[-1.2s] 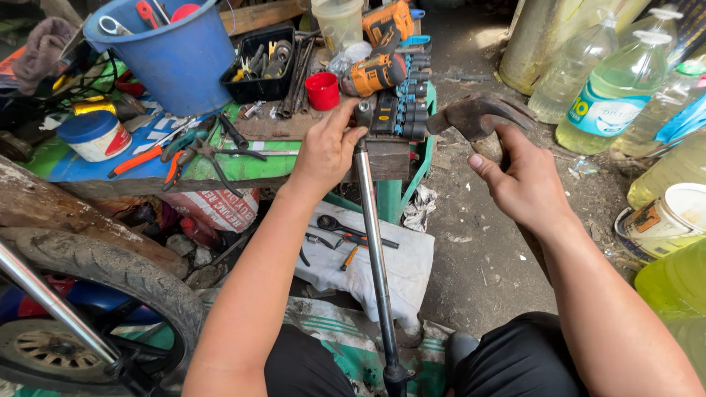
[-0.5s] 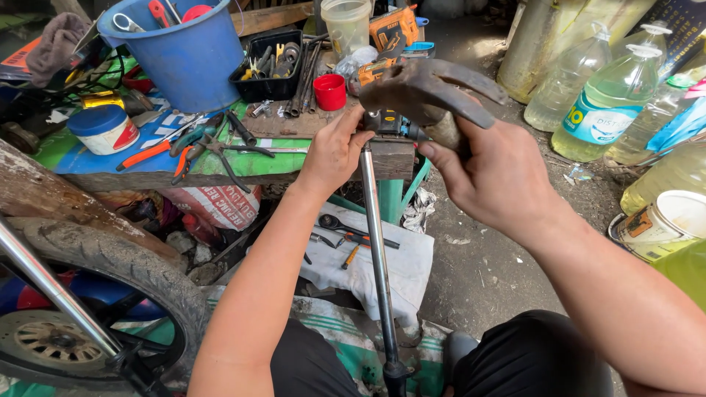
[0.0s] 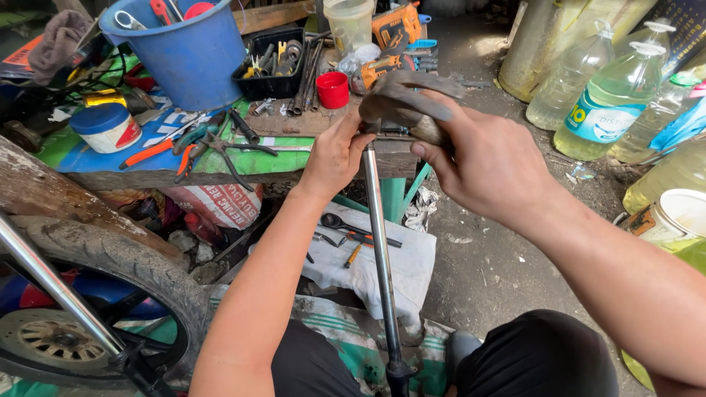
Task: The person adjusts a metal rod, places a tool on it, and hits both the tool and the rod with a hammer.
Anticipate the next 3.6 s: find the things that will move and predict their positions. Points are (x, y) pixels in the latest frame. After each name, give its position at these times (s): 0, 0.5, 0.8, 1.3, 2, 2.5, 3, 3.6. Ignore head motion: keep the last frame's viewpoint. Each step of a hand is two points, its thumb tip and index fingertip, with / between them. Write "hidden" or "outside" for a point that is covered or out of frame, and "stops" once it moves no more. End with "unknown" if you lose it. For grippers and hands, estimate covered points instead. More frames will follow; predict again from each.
claw hammer with wooden handle: (417, 116) (414, 120) (422, 123) (452, 237) (393, 292) (410, 280) stops
chrome fork tube (metal rod): (382, 259) (382, 259) (382, 259) (382, 259) (382, 259) (404, 260) (436, 290) (419, 290)
dark metal socket tool: (367, 127) (369, 129) (367, 130) (293, 191) (290, 251) (286, 247) hidden hidden
left hand: (369, 133)/(371, 104) (370, 134)/(373, 108) (370, 135)/(371, 114) (290, 177)/(296, 170) (311, 264)/(321, 263) (300, 266)/(309, 260) (372, 173)/(386, 179) (437, 108)/(428, 125)
right hand: (421, 149)/(415, 88) (423, 146)/(410, 92) (429, 152)/(424, 98) (467, 250)/(463, 245) (425, 299)/(423, 294) (382, 227)/(386, 224) (421, 255)/(432, 255) (380, 228)/(395, 239)

